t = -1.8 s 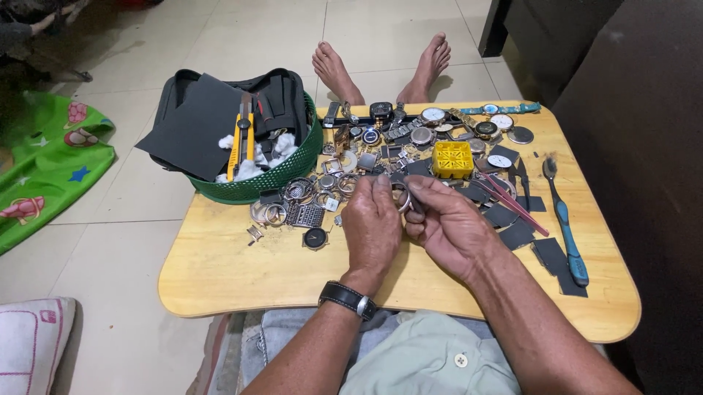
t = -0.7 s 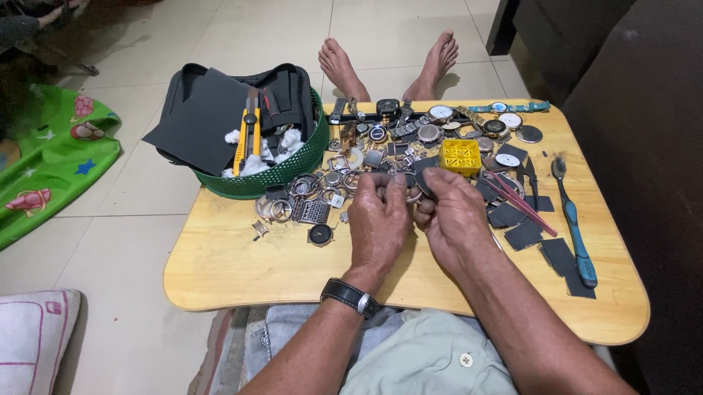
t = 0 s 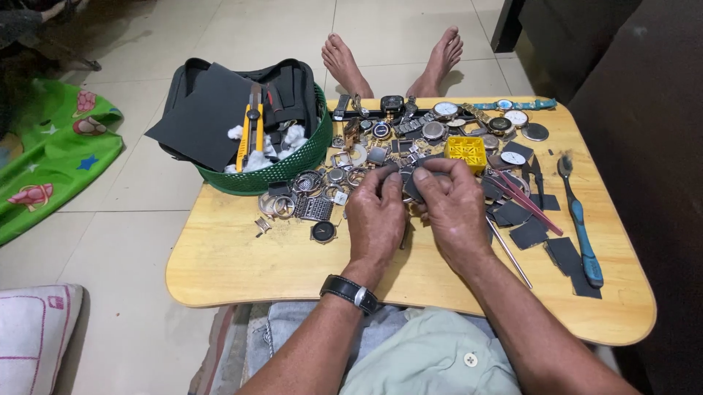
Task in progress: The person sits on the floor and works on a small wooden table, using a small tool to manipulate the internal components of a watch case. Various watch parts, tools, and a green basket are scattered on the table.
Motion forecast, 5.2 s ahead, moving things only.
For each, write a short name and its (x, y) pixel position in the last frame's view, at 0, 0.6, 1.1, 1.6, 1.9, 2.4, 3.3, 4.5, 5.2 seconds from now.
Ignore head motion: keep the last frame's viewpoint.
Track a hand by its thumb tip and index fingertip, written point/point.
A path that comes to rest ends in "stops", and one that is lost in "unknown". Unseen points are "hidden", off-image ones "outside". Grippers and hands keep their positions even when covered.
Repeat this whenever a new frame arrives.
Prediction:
round silver watch case: (405, 184) (405, 184) (406, 186) (408, 187) (421, 197) (421, 195) (417, 207) (416, 207) (419, 198)
small dark sandpaper piece: (414, 188) (411, 191) (417, 196) (418, 197) (427, 181) (428, 190) (420, 201) (424, 202) (428, 186)
left hand: (396, 176)/(397, 172) (391, 178)/(397, 177) (397, 179)/(400, 180) (398, 177)/(400, 181) (405, 177)/(411, 187) (413, 174)/(409, 180) (400, 170)/(406, 179) (393, 174)/(400, 171) (403, 176)/(410, 189)
right hand: (420, 171)/(430, 164) (417, 175)/(424, 168) (420, 179)/(417, 171) (421, 179)/(414, 169) (435, 169)/(432, 163) (430, 171)/(430, 170) (419, 185)/(420, 172) (420, 186)/(417, 175) (432, 176)/(436, 171)

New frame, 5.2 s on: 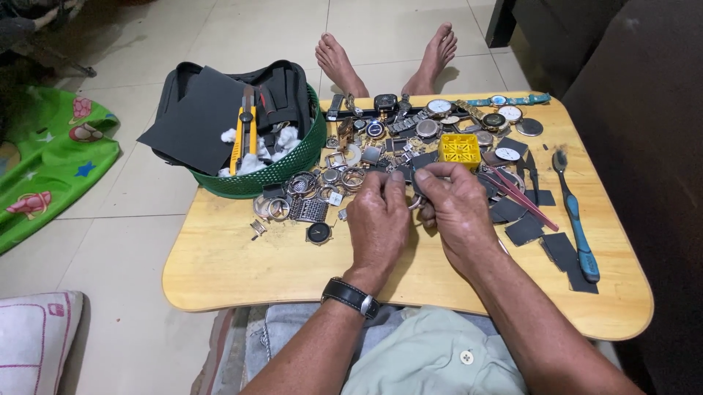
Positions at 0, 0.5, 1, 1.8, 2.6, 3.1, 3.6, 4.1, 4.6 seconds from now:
round silver watch case: (411, 196) (406, 195) (413, 197) (408, 195) (411, 200) (416, 199) (409, 197) (401, 186) (409, 195)
small dark sandpaper piece: (420, 184) (410, 196) (417, 182) (415, 190) (414, 193) (420, 185) (414, 195) (411, 200) (414, 190)
left hand: (394, 175)/(402, 188) (392, 174)/(398, 186) (393, 175)/(402, 189) (394, 175)/(399, 188) (396, 181)/(402, 185) (394, 186)/(405, 191) (391, 182)/(399, 187) (385, 178)/(389, 180) (392, 184)/(398, 182)
right hand: (423, 174)/(427, 170) (410, 182)/(419, 167) (421, 171)/(425, 166) (418, 177)/(427, 169) (416, 180)/(424, 168) (424, 172)/(428, 166) (414, 183)/(423, 171) (411, 185)/(421, 169) (416, 177)/(422, 170)

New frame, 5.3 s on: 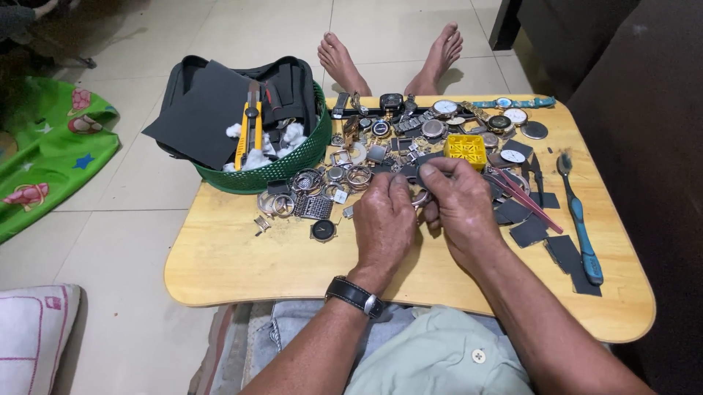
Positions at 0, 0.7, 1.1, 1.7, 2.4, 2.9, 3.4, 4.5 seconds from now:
small dark sandpaper piece: (424, 179) (416, 197) (415, 195) (418, 192) (426, 183) (427, 180) (422, 191) (422, 196)
right hand: (427, 166)/(431, 163) (416, 184)/(426, 171) (415, 183)/(428, 168) (422, 181)/(434, 175) (432, 168)/(441, 164) (431, 172)/(429, 167) (426, 182)/(429, 170) (424, 185)/(433, 173)

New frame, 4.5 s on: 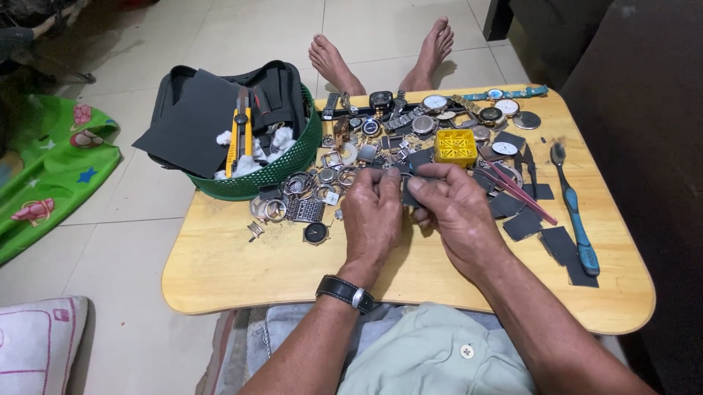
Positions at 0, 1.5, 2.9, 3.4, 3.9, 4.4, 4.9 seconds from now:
small dark sandpaper piece: (411, 194) (414, 183) (414, 183) (418, 174) (406, 190) (411, 181) (417, 176)
right hand: (412, 183)/(422, 171) (418, 171)/(427, 163) (419, 172)/(429, 163) (423, 165)/(431, 160) (410, 177)/(424, 163) (416, 171)/(428, 160) (424, 165)/(429, 161)

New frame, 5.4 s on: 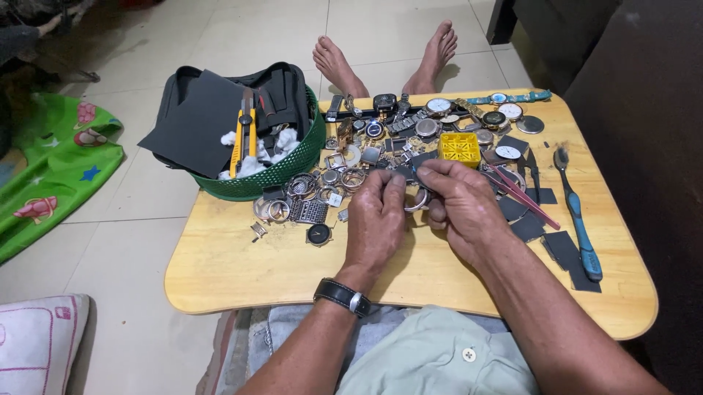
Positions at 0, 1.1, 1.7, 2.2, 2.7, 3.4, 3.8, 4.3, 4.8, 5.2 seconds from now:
round silver watch case: (415, 197) (421, 198) (413, 197) (417, 187) (413, 190) (415, 190) (414, 189) (412, 185) stops

